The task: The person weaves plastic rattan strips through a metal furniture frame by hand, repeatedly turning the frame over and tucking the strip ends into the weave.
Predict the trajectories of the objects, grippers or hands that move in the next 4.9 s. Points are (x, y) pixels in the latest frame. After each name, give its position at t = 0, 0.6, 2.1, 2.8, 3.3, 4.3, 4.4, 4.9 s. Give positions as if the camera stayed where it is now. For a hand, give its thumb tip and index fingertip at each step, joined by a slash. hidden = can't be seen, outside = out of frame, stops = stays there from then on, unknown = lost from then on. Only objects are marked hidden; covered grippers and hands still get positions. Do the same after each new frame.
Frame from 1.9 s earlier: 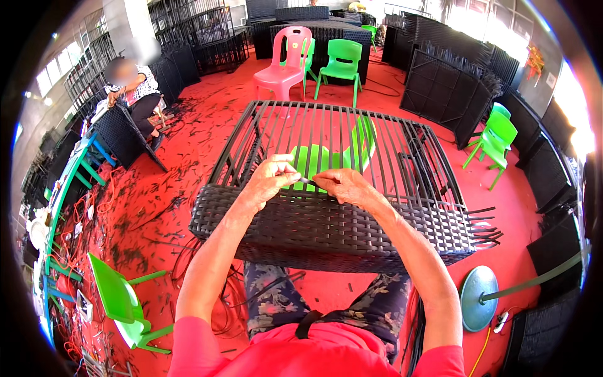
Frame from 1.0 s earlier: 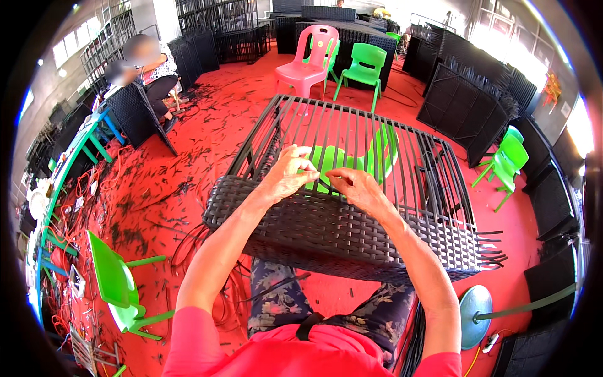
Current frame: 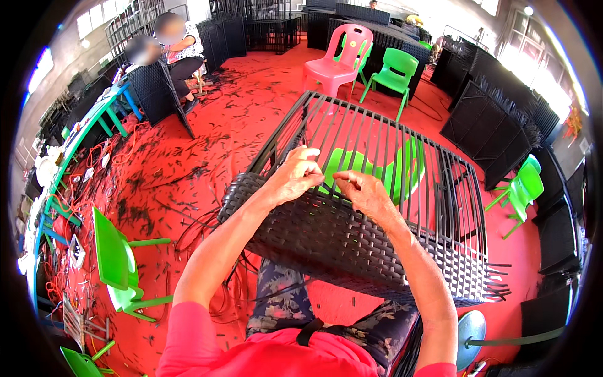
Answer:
partly woven black rattan furniture frame: (358, 196) (360, 197) (351, 201) stops
black plastic rattan strip: (330, 188) (314, 187) (290, 178) (270, 163) (272, 171) (253, 166) (220, 160) (225, 175)
left hand: (322, 180)/(318, 178) (297, 187)/(303, 182) (275, 180)/(278, 173) (253, 151)/(258, 155) (261, 162)/(265, 163) (227, 149)/(229, 151) (181, 140)/(182, 145) (175, 172)/(186, 185)
right hand: (341, 179)/(338, 173) (324, 186)/(330, 192) (296, 182)/(300, 187) (275, 159)/(279, 168) (278, 171)/(282, 178) (279, 170)/(279, 166) (280, 173)/(279, 169) (274, 177)/(269, 171)

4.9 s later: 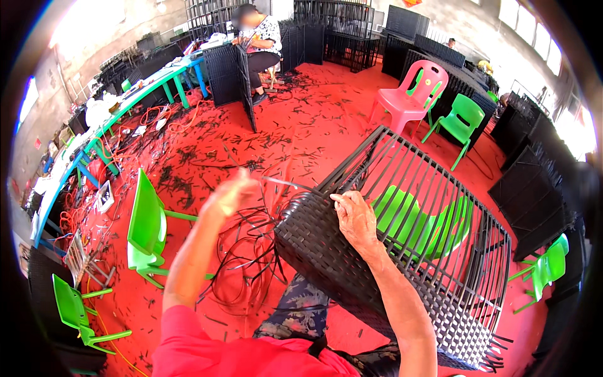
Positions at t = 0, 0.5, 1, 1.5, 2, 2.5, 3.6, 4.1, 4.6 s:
partly woven black rattan furniture frame: (394, 245) (391, 244) (393, 246) (414, 244) (435, 277) (419, 268) (435, 279) (443, 283) (444, 284)
black plastic rattan strip: (287, 184) (303, 168) (251, 151) (325, 190) (263, 161) (281, 169) (511, 329) (504, 329) (495, 328)
left hand: (238, 165)/(245, 181) (315, 182)/(317, 181) (179, 98)/(188, 104) (310, 177)/(315, 179) (238, 136)/(244, 137) (276, 147)/(284, 153) (262, 145)/(265, 143) (227, 131)/(235, 132) (213, 130)/(220, 131)
right hand: (336, 202)/(332, 195) (339, 204)/(336, 196) (341, 216)/(346, 199) (341, 220)/(348, 203) (477, 322)/(481, 315) (474, 355)/(472, 347) (508, 321)/(507, 314) (503, 328)/(501, 318) (502, 329)/(498, 322)

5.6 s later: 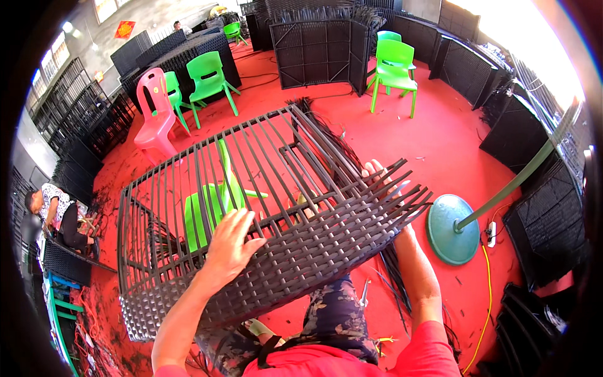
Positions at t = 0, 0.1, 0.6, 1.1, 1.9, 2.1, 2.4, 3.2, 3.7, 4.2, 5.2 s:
partly woven black rattan furniture frame: (253, 226) (252, 227) (256, 223) (244, 225) (230, 231) (231, 234) (231, 235) (257, 228) (261, 223) (259, 218) (251, 221)
black plastic rattan strip: hidden hidden hidden hidden hidden hidden hidden hidden (395, 305) (393, 300) (374, 305)
left hand: (258, 242)/(248, 217) (276, 251)/(261, 223) (332, 251)/(319, 217) (273, 270)/(258, 239) (214, 280)/(199, 259) (197, 282)/(179, 261) (178, 287)/(163, 272) (178, 288)/(168, 263) (230, 291)/(210, 260) (226, 287)/(209, 257) (302, 331)/(304, 306)
right hand: (387, 175)/(373, 162) (392, 176)/(376, 160) (398, 172)/(377, 163) (389, 231)/(381, 229) (326, 219)/(321, 201) (328, 219)/(323, 201) (330, 219)/(326, 202) (338, 278)/(340, 264) (380, 296)/(383, 292) (377, 302)/(380, 298) (366, 301)/(367, 295)

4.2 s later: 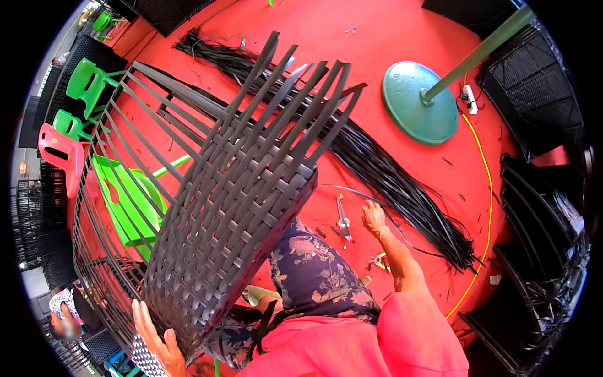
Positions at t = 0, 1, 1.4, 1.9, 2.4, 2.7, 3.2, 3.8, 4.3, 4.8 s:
black plastic rattan strip: (379, 205) (351, 245) (361, 269) (379, 255) (350, 290) (319, 281) (315, 276) (214, 103) (215, 113) (178, 151)
left hand: (167, 328)/(141, 303) (259, 343)/(240, 322) (350, 267)/(355, 252) (345, 270)/(342, 262) (323, 300)/(337, 289) (239, 327)/(258, 311) (291, 287)/(297, 260) (212, 123)/(210, 122) (213, 123)/(217, 119) (182, 144)/(185, 147)
right hand: (363, 213)/(364, 207) (339, 242)/(336, 234) (360, 274)/(364, 267) (428, 214)/(415, 212) (376, 287)/(372, 285) (388, 255)/(378, 237) (326, 264)/(320, 254) (229, 59)/(241, 54) (229, 84)/(240, 81) (191, 132)/(197, 126)

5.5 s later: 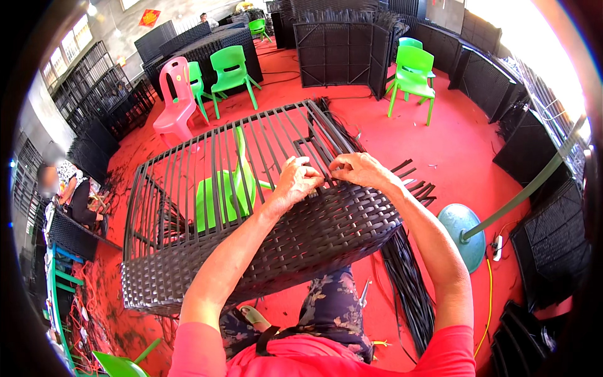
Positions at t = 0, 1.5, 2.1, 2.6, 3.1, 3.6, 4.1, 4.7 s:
partly woven black rattan furniture frame: (262, 207) (242, 211) (236, 213) stops
black plastic rattan strip: (328, 179) (287, 198) (263, 202) (269, 203) (255, 204) (242, 212) (215, 213) (225, 217)
left hand: (320, 184)/(321, 183) (281, 199)/(282, 197) (252, 206)/(251, 200) (255, 205)/(261, 199) (244, 204)/(244, 203) (235, 211)/(235, 206) (205, 212)/(210, 214) (216, 221)/(222, 213)
right hand: (334, 174)/(334, 173) (295, 192)/(304, 191) (269, 193)/(284, 200) (276, 190)/(283, 189) (263, 192)/(266, 190) (248, 208)/(258, 209) (223, 209)/(227, 208) (228, 207)/(238, 208)

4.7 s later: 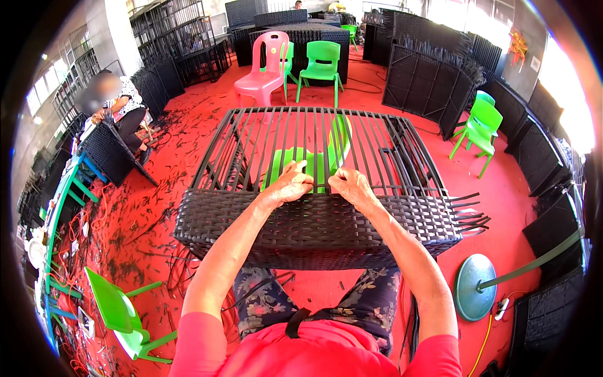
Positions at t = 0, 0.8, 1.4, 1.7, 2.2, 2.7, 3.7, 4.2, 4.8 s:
partly woven black rattan furniture frame: (317, 188) (311, 187) (308, 186) (308, 185) (303, 186) (300, 185) (295, 182) stops
black plastic rattan strip: (321, 186) (297, 180) (285, 182) (274, 182) (275, 187) (274, 187) (255, 186) (231, 182) (238, 187)
left hand: (310, 186)/(316, 181) (287, 182)/(288, 179) (274, 175)/(269, 175) (261, 178)/(260, 179) (268, 184)/(272, 180) (262, 190)/(266, 186) (247, 186)/(249, 182) (219, 178)/(222, 182) (226, 187)/(230, 183)
right hand: (332, 177)/(337, 182) (307, 179)/(312, 184) (292, 172)/(293, 169) (282, 176)/(289, 184) (282, 180)/(289, 186) (279, 186)/(281, 180) (258, 180)/(268, 184) (237, 175)/(241, 178) (240, 182)/(247, 187)

